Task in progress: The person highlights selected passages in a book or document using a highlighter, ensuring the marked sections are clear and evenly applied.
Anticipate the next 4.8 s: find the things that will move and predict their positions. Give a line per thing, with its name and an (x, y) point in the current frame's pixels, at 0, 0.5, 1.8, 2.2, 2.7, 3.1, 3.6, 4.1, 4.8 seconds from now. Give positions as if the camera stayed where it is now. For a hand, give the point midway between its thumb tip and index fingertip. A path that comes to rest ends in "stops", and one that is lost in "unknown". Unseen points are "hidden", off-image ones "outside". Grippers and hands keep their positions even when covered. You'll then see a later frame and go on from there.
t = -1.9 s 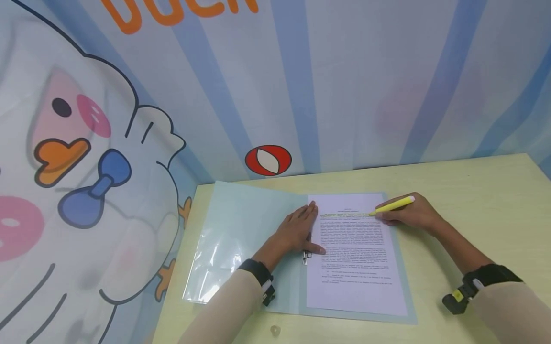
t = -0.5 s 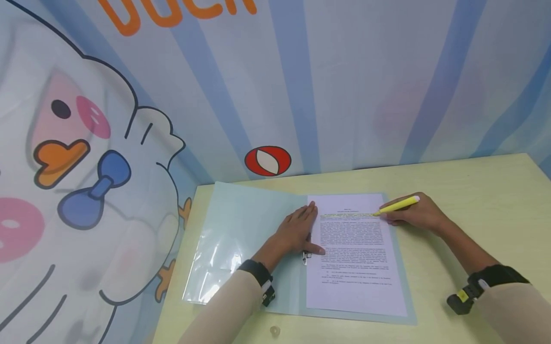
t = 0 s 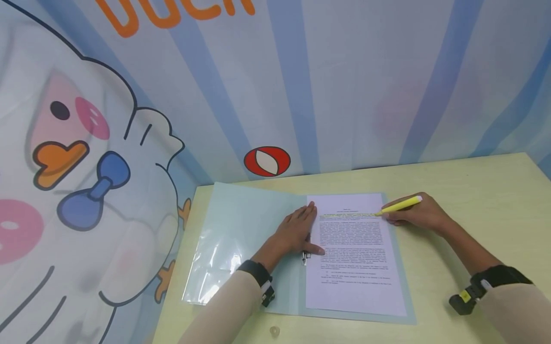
yellow highlighter: (400, 205) (402, 205) (381, 202) (368, 203) (356, 204) (346, 204) (342, 207) stops
right hand: (377, 211) (378, 211) (358, 205) (346, 207) (336, 208) (328, 207) (325, 209) stops

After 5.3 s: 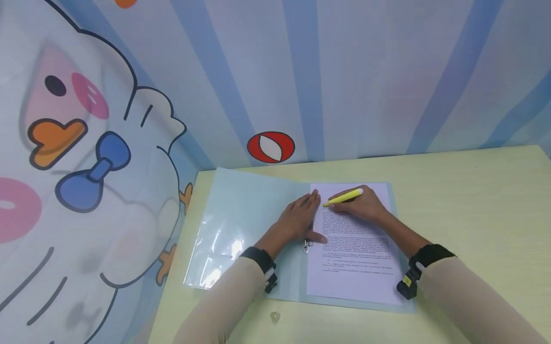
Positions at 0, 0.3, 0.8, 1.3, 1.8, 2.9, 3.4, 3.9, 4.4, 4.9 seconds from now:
yellow highlighter: (344, 197) (344, 197) (344, 197) (346, 198) (349, 197) (355, 197) (358, 197) (361, 197) (364, 197) (365, 197)
right hand: (327, 201) (328, 201) (328, 201) (329, 202) (332, 202) (338, 202) (340, 201) (343, 201) stops

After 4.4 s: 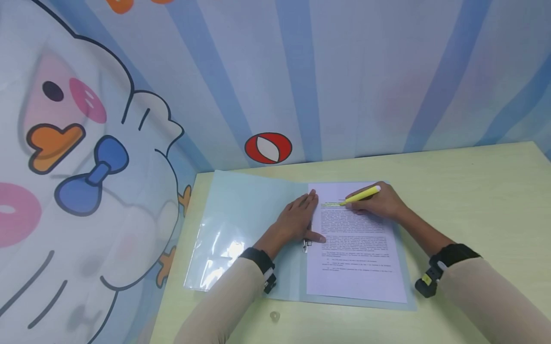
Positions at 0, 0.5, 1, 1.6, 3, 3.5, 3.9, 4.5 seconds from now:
yellow highlighter: (362, 196) (363, 196) (366, 196) (368, 196) (374, 196) (377, 195) (379, 196) (382, 196)
right hand: (343, 201) (344, 201) (347, 201) (349, 201) (355, 201) (357, 201) (359, 201) (362, 201)

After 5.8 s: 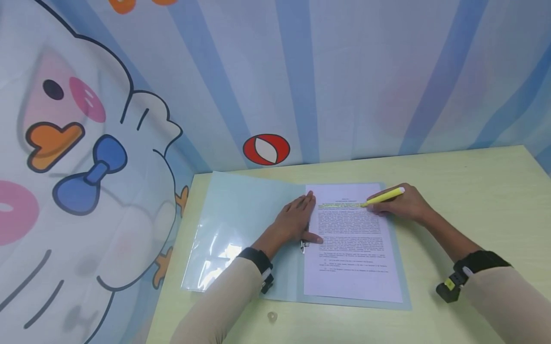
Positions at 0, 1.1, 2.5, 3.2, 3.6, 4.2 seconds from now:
yellow highlighter: (384, 197) (389, 197) (396, 197) (401, 197) (412, 190) (417, 200)
right hand: (363, 203) (368, 203) (374, 202) (378, 202) (385, 193) (387, 199)

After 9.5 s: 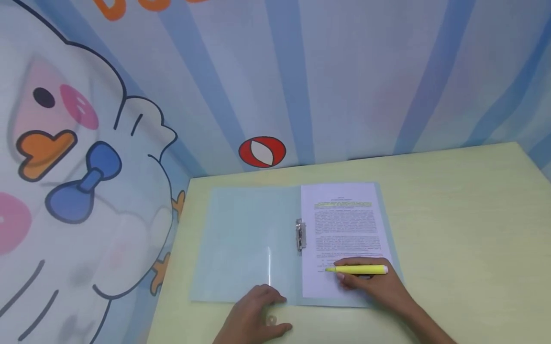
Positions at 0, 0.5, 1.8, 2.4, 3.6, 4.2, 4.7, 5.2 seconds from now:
clear highlighter cap: (271, 320) (271, 320) (280, 300) (287, 286) (298, 275) (304, 271) (309, 268) (313, 268)
left hand: (287, 303) (280, 312) (285, 290) (291, 277) (300, 268) (304, 264) (308, 261) (313, 260)
right hand: (335, 263) (331, 272) (333, 269) (332, 263) (331, 264) (327, 265) stops

